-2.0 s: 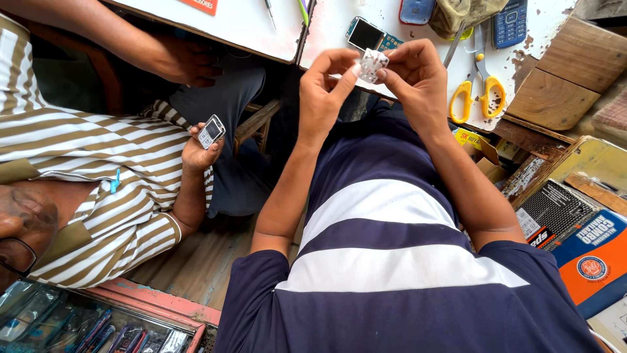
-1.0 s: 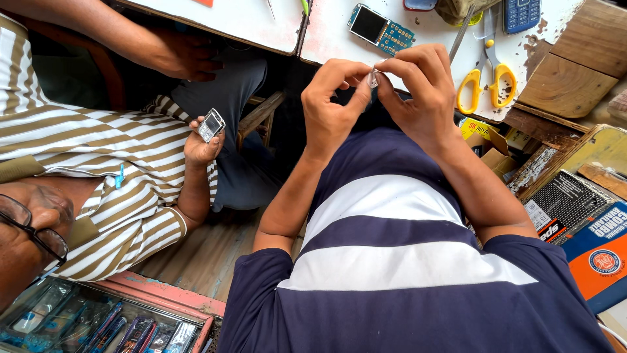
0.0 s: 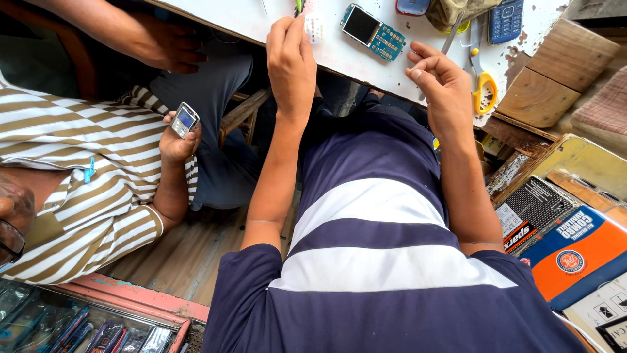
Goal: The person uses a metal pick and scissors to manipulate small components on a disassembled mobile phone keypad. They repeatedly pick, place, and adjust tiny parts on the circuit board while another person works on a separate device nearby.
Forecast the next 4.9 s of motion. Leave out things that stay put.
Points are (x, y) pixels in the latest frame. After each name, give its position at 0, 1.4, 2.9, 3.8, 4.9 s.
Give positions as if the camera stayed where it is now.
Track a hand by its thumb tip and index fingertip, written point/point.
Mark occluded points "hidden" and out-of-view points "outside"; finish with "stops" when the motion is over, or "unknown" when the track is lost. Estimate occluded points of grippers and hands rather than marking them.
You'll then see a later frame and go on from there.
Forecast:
metal tweezers: (452, 34) (452, 34) (426, 66) (421, 67) (418, 75)
left hand: (305, 29)/(302, 16) (378, 45)/(373, 50) stops
right hand: (414, 73)/(412, 71) (399, 78)/(403, 73) (446, 52)/(454, 39) (408, 64)/(410, 49) (404, 67)/(414, 64)

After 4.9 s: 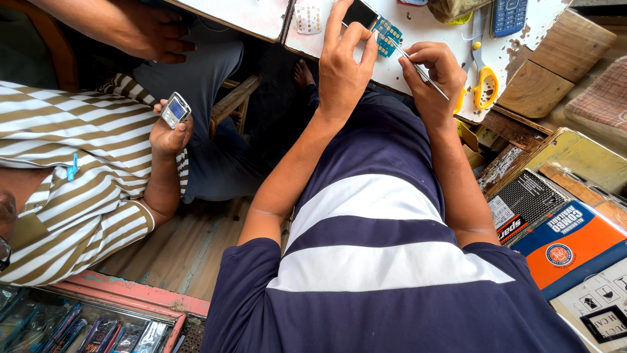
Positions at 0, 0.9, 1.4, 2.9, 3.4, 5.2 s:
metal tweezers: (420, 71) (438, 40) (438, 41) (423, 64) stops
right hand: (402, 60)/(412, 56) (416, 37)/(428, 31) (415, 38)/(428, 34) (403, 59)/(414, 54) stops

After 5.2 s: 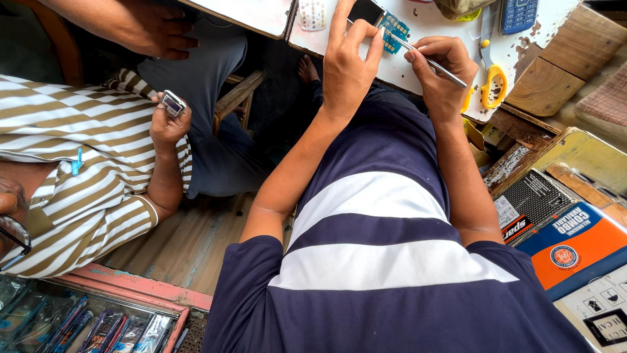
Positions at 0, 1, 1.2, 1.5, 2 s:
metal tweezers: (429, 61) (420, 41) (409, 39) (410, 52) (410, 62)
left hand: (381, 32)/(374, 39) (396, 59)/(384, 23) (381, 56)/(386, 15) (372, 47)/(390, 16) (375, 42)/(393, 13)
right hand: (410, 53)/(423, 50) (404, 63)/(409, 51) (398, 63)/(400, 53) (399, 63)/(403, 62) (398, 70)/(400, 69)

